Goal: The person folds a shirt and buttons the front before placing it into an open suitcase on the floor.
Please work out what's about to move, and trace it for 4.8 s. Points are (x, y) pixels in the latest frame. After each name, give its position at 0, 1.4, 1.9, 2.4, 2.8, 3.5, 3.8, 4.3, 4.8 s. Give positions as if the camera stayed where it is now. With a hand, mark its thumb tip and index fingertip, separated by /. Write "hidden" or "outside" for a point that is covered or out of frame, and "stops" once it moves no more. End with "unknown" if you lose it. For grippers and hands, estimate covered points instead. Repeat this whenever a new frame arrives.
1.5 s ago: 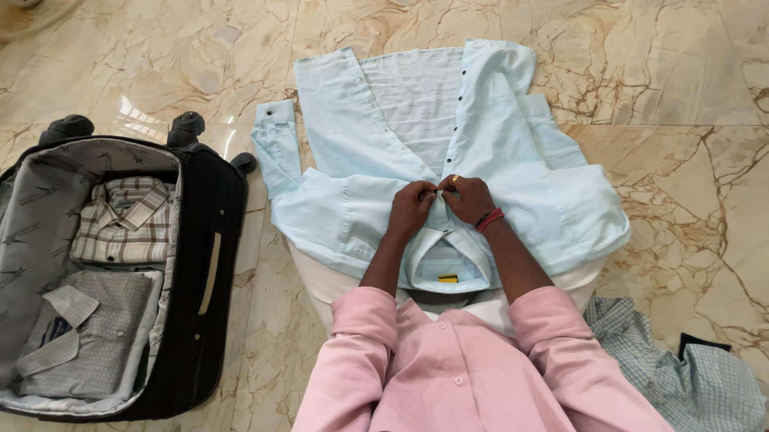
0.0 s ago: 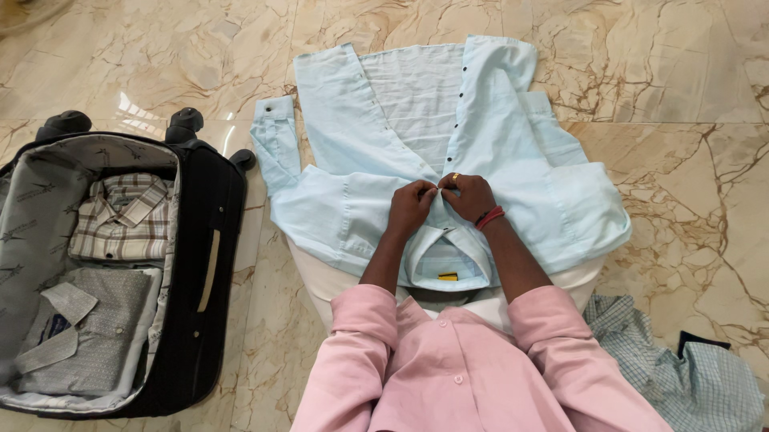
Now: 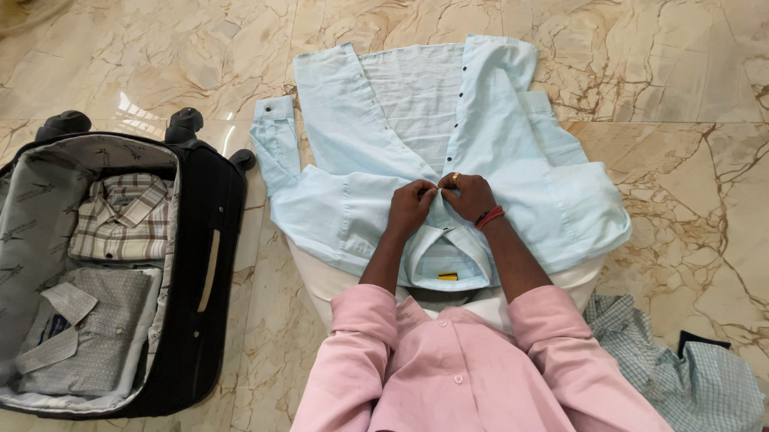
light blue button-up shirt: (442, 166) (446, 176) (439, 156) outside (445, 141) (449, 207) (447, 214) (449, 210) (449, 207)
left hand: (434, 190)/(433, 188) (298, 223)/(307, 241) (211, 76)/(230, 97) (71, 1)/(103, 3) (305, 202)/(297, 226) (263, 297)/(235, 320) (392, 210)/(394, 205) (433, 226)/(445, 225) (439, 209)/(441, 209)
right hand: (443, 191)/(441, 186) (646, 223)/(632, 227) (706, 22)/(683, 29) outside/(765, 38) (645, 181)/(639, 187) (677, 288)/(697, 298) (545, 200)/(545, 190) (458, 225)/(457, 224) (453, 207)/(450, 205)

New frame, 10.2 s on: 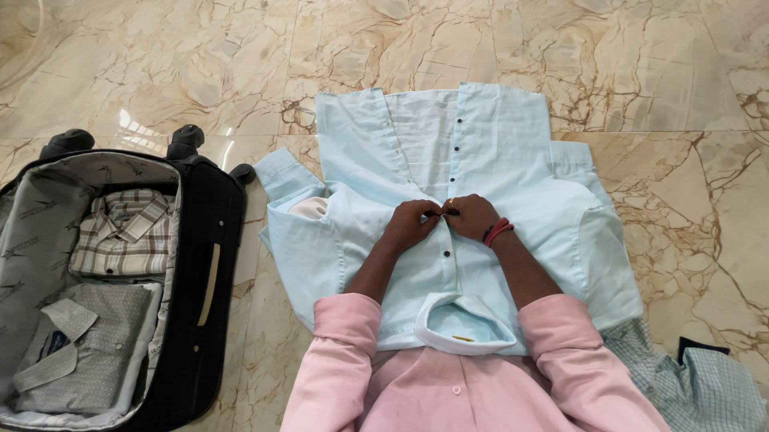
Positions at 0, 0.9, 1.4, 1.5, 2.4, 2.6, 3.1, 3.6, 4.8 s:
light blue button-up shirt: (443, 217) (443, 217) (444, 218) (443, 218) (443, 218) (443, 218) (444, 218) (442, 221) (436, 202)
left hand: (437, 219)/(440, 212) (437, 218)/(439, 212) (437, 219)/(438, 214) (437, 219)/(438, 214) (438, 219)/(438, 216) (438, 218)/(437, 216) (436, 218)/(435, 218) (435, 221)/(433, 221) (508, 154)/(511, 134)
right hand: (446, 215)/(443, 210) (447, 216)/(444, 210) (448, 216)/(444, 211) (447, 216)/(445, 211) (448, 216)/(445, 213) (447, 217)/(446, 214) (447, 217)/(443, 213) (445, 223)/(440, 217) (450, 155)/(447, 138)

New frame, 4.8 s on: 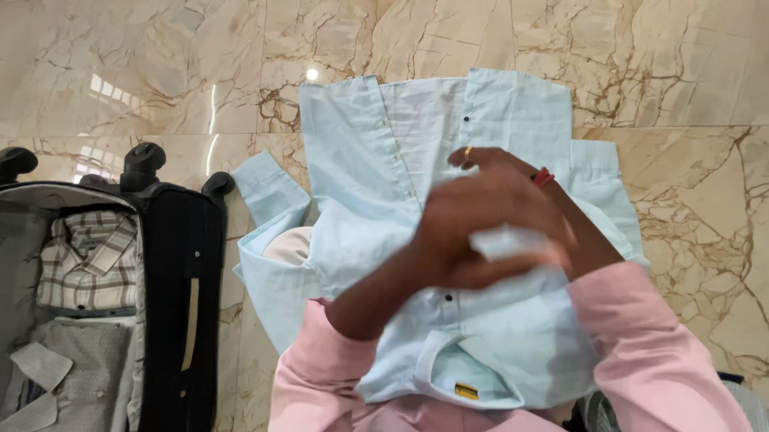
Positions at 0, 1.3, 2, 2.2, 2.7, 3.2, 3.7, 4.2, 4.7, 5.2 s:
light blue button-up shirt: (440, 234) (444, 226) (444, 222) (443, 214) (447, 216) (456, 222) stops
left hand: (539, 271)/(544, 250) (381, 94)/(368, 95) (365, 71)/(357, 80) (382, 33)/(375, 43) (429, 30)/(425, 32) (459, 208)/(443, 194) (444, 230)/(437, 225) (444, 219)/(435, 211) (431, 208)/(430, 206) (440, 204)/(438, 203)
right hand: (456, 185)/(452, 161) (485, 50)/(486, 54) (454, 97)/(463, 78) (424, 91)/(426, 80) (437, 132)/(441, 108) (469, 200)/(466, 203) (454, 221)/(454, 220) (452, 220)/(455, 205) (458, 216)/(462, 198) (463, 215)/(465, 212)

